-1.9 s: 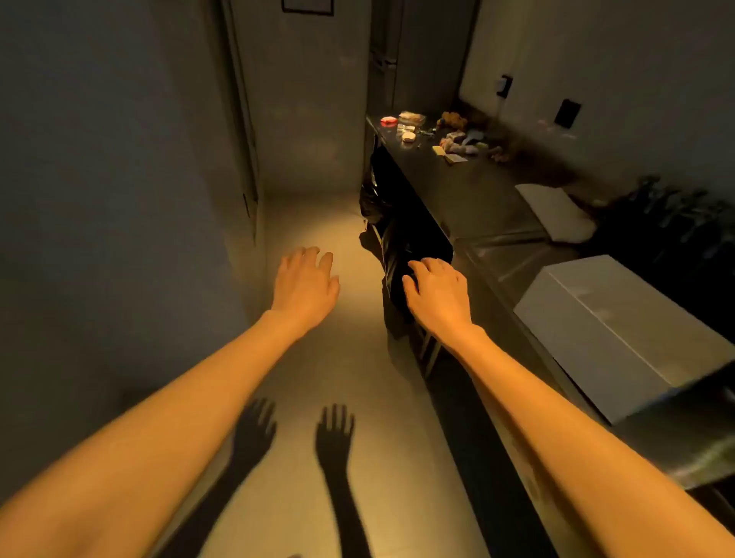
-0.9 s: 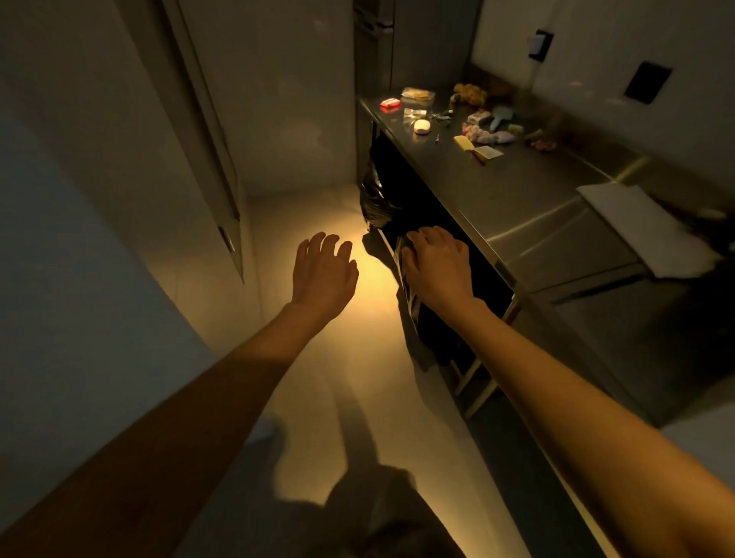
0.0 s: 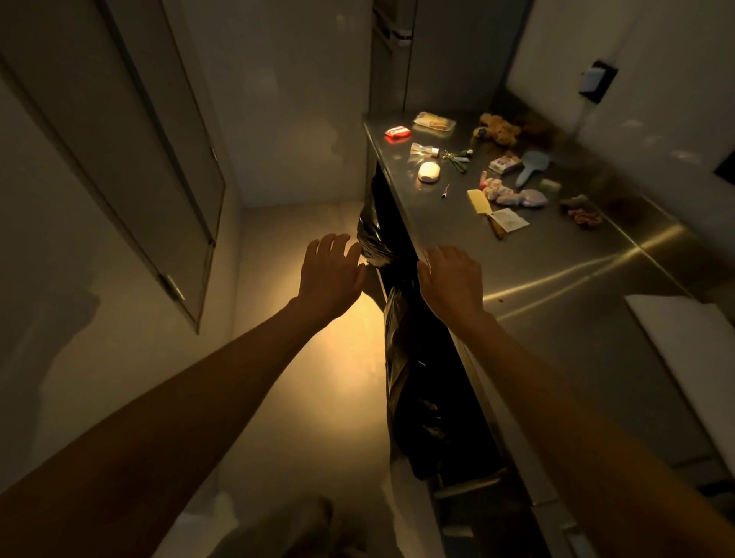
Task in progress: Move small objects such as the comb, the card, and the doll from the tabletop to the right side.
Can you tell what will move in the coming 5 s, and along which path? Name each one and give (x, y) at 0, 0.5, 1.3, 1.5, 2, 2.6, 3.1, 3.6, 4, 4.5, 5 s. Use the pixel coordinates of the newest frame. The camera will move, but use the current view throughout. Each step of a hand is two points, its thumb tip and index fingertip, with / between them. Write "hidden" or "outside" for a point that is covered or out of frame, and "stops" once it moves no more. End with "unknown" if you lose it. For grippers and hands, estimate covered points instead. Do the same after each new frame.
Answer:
yellow comb with brown handle: (483, 209) (483, 209) (483, 209) (483, 209) (483, 209) (482, 207) (478, 202) (486, 217) (489, 217) (506, 248) (530, 310)
white printed card: (509, 220) (509, 220) (509, 220) (509, 220) (509, 220) (511, 214) (511, 214) (507, 214) (512, 228) (528, 254) (562, 318)
pale pink fabric scrunchie doll: (502, 193) (502, 193) (502, 193) (502, 193) (502, 193) (508, 194) (506, 183) (497, 174) (501, 175) (517, 206) (547, 262)
left hand: (362, 265)/(354, 245) (384, 227)/(381, 216) (439, 197)/(440, 192) (462, 193)/(464, 191) (484, 189)/(492, 182) (493, 189)/(506, 197) (491, 181)/(502, 187) (484, 175)/(494, 178) (489, 178)/(499, 183) (497, 215)/(516, 210) (522, 274)/(544, 271)
right hand: (423, 262)/(427, 253) (429, 232)/(434, 229) (463, 215)/(471, 215) (479, 214)/(488, 213) (499, 210)/(513, 213) (483, 204)/(499, 209) (477, 199)/(493, 202) (477, 185)/(497, 196) (489, 205)/(517, 216) (505, 237)/(534, 245) (534, 293)/(571, 314)

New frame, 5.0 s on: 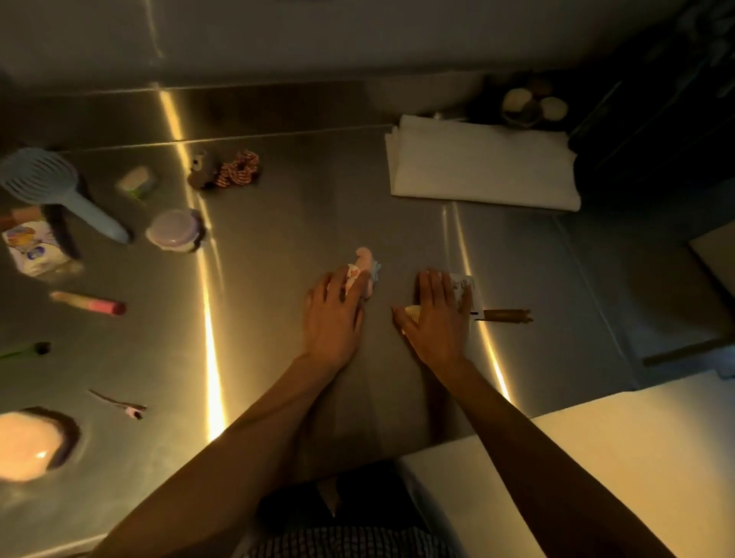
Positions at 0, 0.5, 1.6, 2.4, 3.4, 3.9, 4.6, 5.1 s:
yellow comb with brown handle: (413, 313) (500, 326) (569, 332) hidden hidden hidden (597, 327) (597, 327)
white printed card: (459, 293) (544, 307) (596, 292) (589, 294) stops
pale pink fabric scrunchie doll: (361, 274) (469, 285) (544, 287) (543, 303) stops
pink lip balm tube: (87, 303) (87, 303) (87, 303) (87, 303) (144, 249) (146, 255) (250, 278) (376, 287)
round lilac compact: (173, 229) (173, 229) (173, 229) (173, 229) (160, 228) (167, 235) (287, 258) (417, 266)
left hand: (361, 308)/(359, 277) (471, 319)/(470, 290) (543, 307)/(528, 281) (282, 344)/(255, 323) (129, 243)/(104, 232) (138, 241)/(110, 241) (260, 278)/(224, 254) (394, 291)/(362, 262)
right hand: (396, 304)/(425, 269) (482, 319)/(508, 283) (564, 304)/(557, 278) (350, 295)/(336, 269) (153, 240)/(155, 212) (155, 242)/(151, 221) (280, 269)/(280, 248) (415, 275)/(416, 263)

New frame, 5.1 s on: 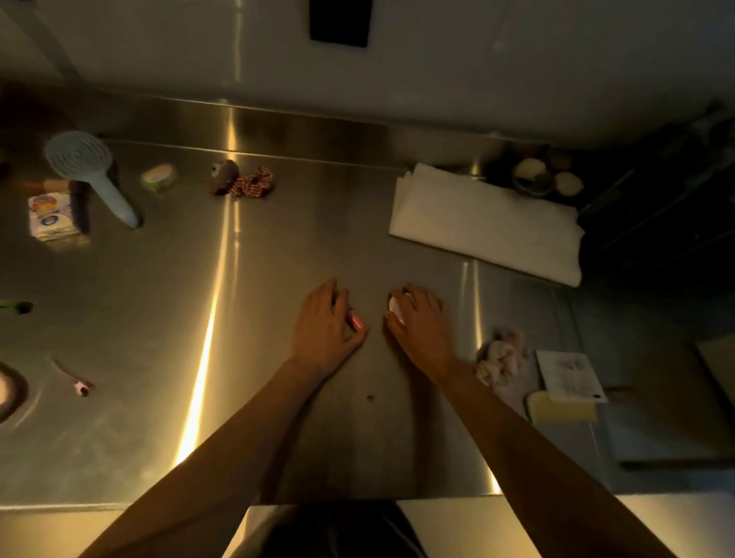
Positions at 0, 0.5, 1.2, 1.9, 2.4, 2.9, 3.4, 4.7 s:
pink lip balm tube: (354, 320) (458, 331) (470, 327) (482, 323) stops
round lilac compact: (396, 307) (489, 316) (507, 320) (526, 333) stops
red checked scrunchie with plush face: (241, 181) (241, 181) (241, 181) (241, 181) (241, 181) (220, 181) (240, 181) (446, 334)
left hand: (366, 327)/(343, 292) (470, 338)/(449, 303) (501, 342)/(479, 317) (305, 307)/(291, 292) (158, 233)/(142, 224) (183, 180)/(166, 153) (189, 187)/(187, 183) (397, 344)/(391, 327)
right hand: (391, 316)/(397, 304) (486, 319)/(492, 301) (509, 324)/(509, 306) (349, 288)/(350, 274) (200, 214)/(208, 198) (204, 185)/(215, 162) (208, 186)/(220, 177) (429, 351)/(434, 335)

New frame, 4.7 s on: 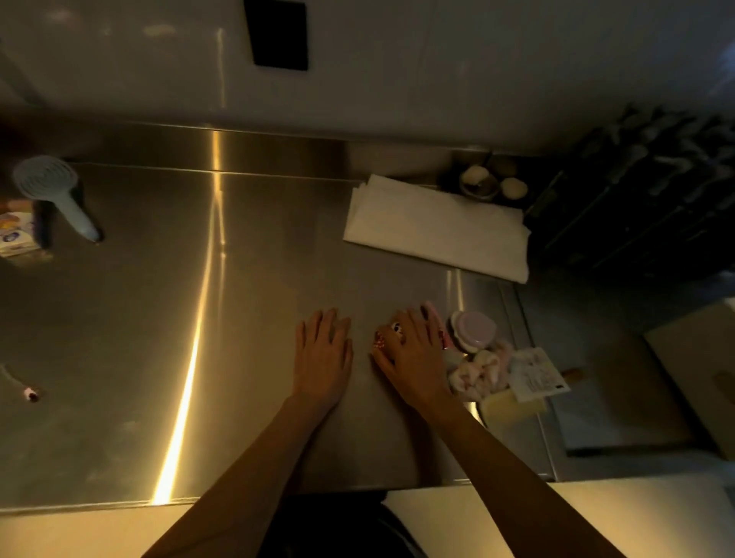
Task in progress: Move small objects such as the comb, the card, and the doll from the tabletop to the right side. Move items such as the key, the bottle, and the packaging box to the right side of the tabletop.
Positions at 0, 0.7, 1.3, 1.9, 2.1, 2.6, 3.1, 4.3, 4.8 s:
red checked scrunchie with plush face: (399, 333) (445, 351) (447, 350) hidden hidden hidden hidden hidden hidden
blue hairbrush: (54, 191) (54, 191) (54, 191) (54, 191) (54, 191) (54, 191) (41, 182) (103, 225) (163, 259)
small cartoon tissue pack: (15, 232) (15, 232) (15, 232) (15, 232) (15, 232) (15, 232) hidden (30, 211) (75, 229)
left hand: (346, 342)/(343, 326) (422, 379)/(414, 356) (421, 376)/(409, 350) (132, 328)/(110, 309) (44, 319)/(12, 300) outside (35, 213)/(14, 192) (31, 207)/(25, 205) (80, 227)/(75, 216)
right hand: (378, 347)/(386, 333) (435, 365)/(436, 352) (435, 359)/(436, 342) (234, 289)/(240, 275) (135, 271)/(146, 255) (23, 216)/(31, 199) (23, 184)/(38, 174) (32, 188)/(35, 180) (114, 223)/(117, 213)

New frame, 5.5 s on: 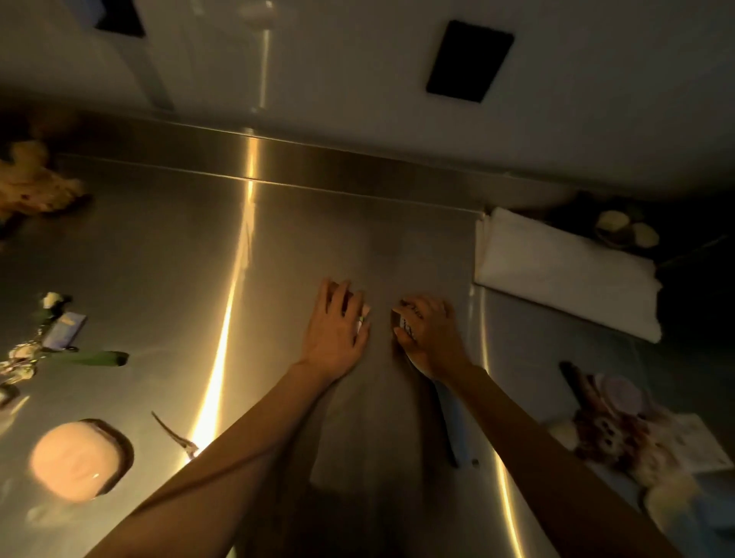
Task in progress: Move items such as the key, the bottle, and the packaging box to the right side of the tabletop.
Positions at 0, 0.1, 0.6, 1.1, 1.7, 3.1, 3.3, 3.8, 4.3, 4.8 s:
blue hairbrush: (434, 380) (455, 390) (543, 431) (584, 446) (586, 412) stops
small cartoon tissue pack: (362, 316) (388, 328) (499, 380) (526, 404) (562, 436) stops
pink oval case: (77, 460) (77, 460) (77, 460) (77, 460) (77, 460) (51, 439) (18, 453) (15, 456) (17, 454) (41, 457)
keys with green strap and charms: (40, 349) (40, 349) (40, 349) (40, 349) (40, 349) (40, 349) (26, 353) (45, 343) (69, 346) (114, 376)
left hand: (369, 320)/(357, 295) (393, 333)/(380, 309) (493, 379)/(474, 350) (546, 391)/(519, 366) (498, 373)/(476, 343) (85, 432)/(77, 416) (51, 443)/(48, 428) (47, 445)/(48, 429) (50, 446)/(47, 430) (81, 450)/(71, 431)
right hand: (399, 329)/(400, 315) (421, 336)/(420, 321) (508, 363)/(509, 344) (555, 370)/(541, 362) (520, 354)/(512, 328) (47, 373)/(33, 340) (9, 366)/outside (8, 363)/(17, 327) (44, 369)/(49, 339) (104, 408)/(99, 374)

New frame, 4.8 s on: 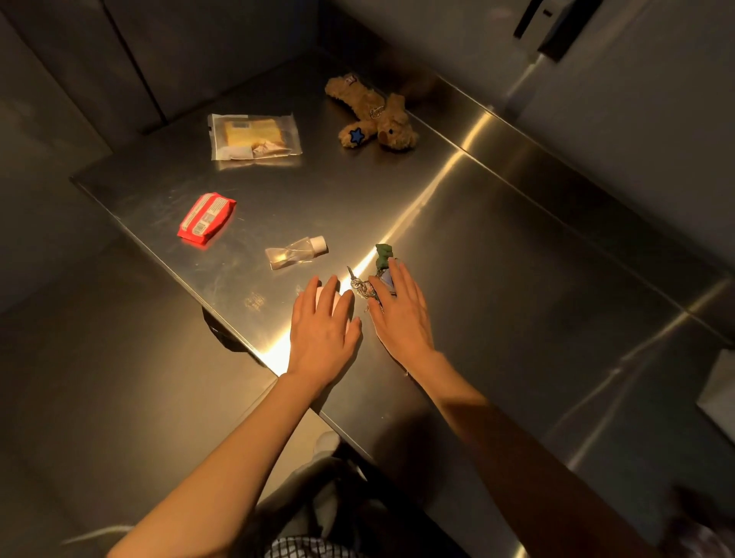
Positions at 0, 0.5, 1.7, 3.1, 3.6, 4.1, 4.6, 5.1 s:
pink oval case: (325, 301) (343, 341) hidden outside outside hidden hidden hidden
keys with green strap and charms: (374, 280) (392, 323) (612, 495) (704, 543) (704, 543) hidden hidden hidden
small clear bottle with white cap: (296, 252) (296, 252) (296, 252) (296, 252) (296, 252) (296, 252) (281, 260) (320, 266)
left hand: (355, 315)/(344, 298) (372, 353)/(361, 335) (620, 541)/(617, 499) (641, 433)/(622, 390) (410, 338)/(392, 313) (282, 256)/(264, 239) (238, 220)/(225, 195) (240, 246)/(234, 216)
right hand: (372, 297)/(376, 272) (391, 355)/(400, 323) (645, 537)/(649, 514) (702, 456)/(686, 427) (478, 348)/(470, 330) (331, 271)/(334, 254) (251, 245)/(266, 227) (282, 266)/(291, 257)

